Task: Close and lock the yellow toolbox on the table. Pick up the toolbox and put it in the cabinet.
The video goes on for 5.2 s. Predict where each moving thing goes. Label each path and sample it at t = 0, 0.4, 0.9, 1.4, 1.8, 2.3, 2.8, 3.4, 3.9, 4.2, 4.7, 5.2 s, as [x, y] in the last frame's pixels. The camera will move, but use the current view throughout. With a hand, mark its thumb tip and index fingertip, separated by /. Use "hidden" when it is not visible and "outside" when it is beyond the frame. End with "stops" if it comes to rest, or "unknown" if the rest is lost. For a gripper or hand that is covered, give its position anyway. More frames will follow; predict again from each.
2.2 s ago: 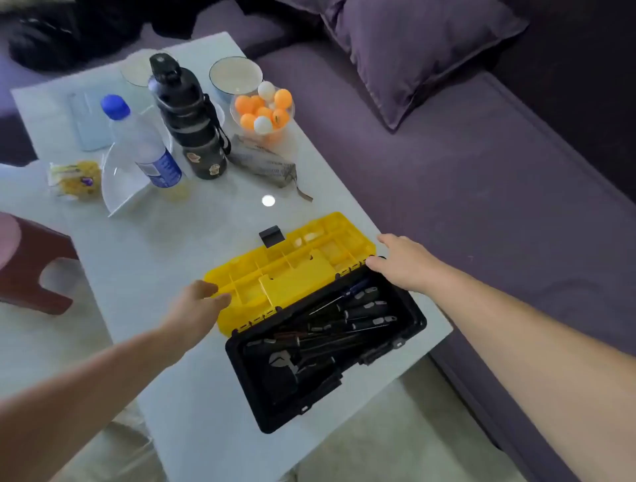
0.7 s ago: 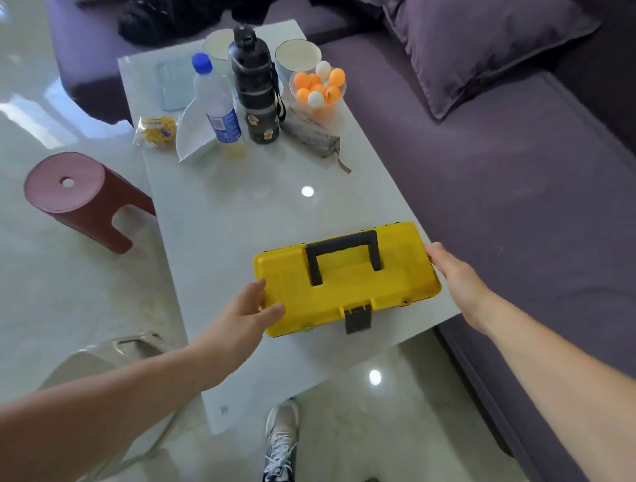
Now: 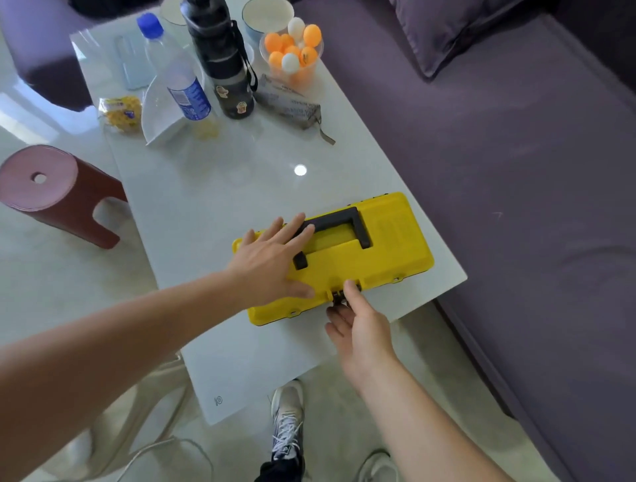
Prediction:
yellow and black toolbox: [334, 259] [332, 250] [334, 252] [356, 274] hidden hidden hidden hidden hidden hidden hidden hidden
left hand: [316, 292]/[313, 220] [316, 292]/[310, 218] [333, 238]/[332, 203] [375, 256]/[368, 251] unknown
right hand: [340, 284]/[330, 294] [347, 279]/[333, 285] [372, 301]/[373, 247] [404, 323]/[400, 259] outside unknown

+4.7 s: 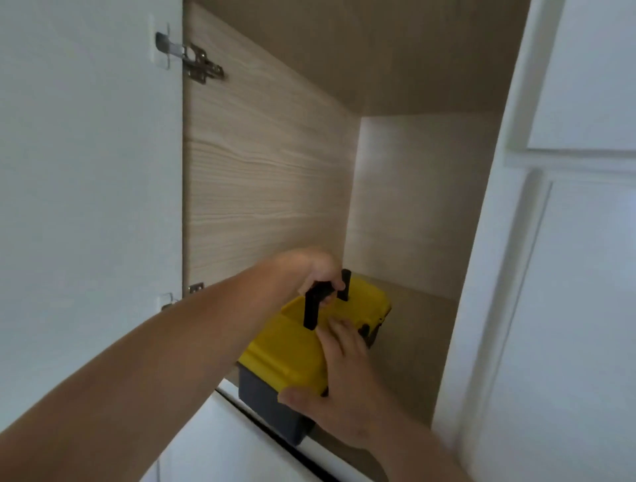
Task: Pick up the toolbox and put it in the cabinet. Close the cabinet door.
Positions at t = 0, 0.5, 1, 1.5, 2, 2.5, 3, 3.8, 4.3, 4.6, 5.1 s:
yellow and black toolbox: [310, 353] [313, 342] [316, 340] [344, 314] [341, 312] [356, 341] [356, 341] [356, 341] [356, 341] hidden hidden
white cabinet door: [89, 199] [89, 199] [89, 199] [89, 199] [89, 199] [89, 199] outside outside [181, 234] [275, 210] [306, 194]
left hand: [338, 290]/[334, 294] [321, 293]/[323, 289] [295, 344]/[306, 309] [334, 318]/[337, 291] [311, 345]/[322, 301] [30, 426]/outside outside outside outside outside/[343, 472] [389, 463]/[406, 395]
right hand: [281, 392]/[319, 317] [298, 359]/[324, 314] [314, 368]/[321, 333] [347, 322]/[352, 299] [343, 345]/[348, 295] [216, 407]/[192, 346] unknown

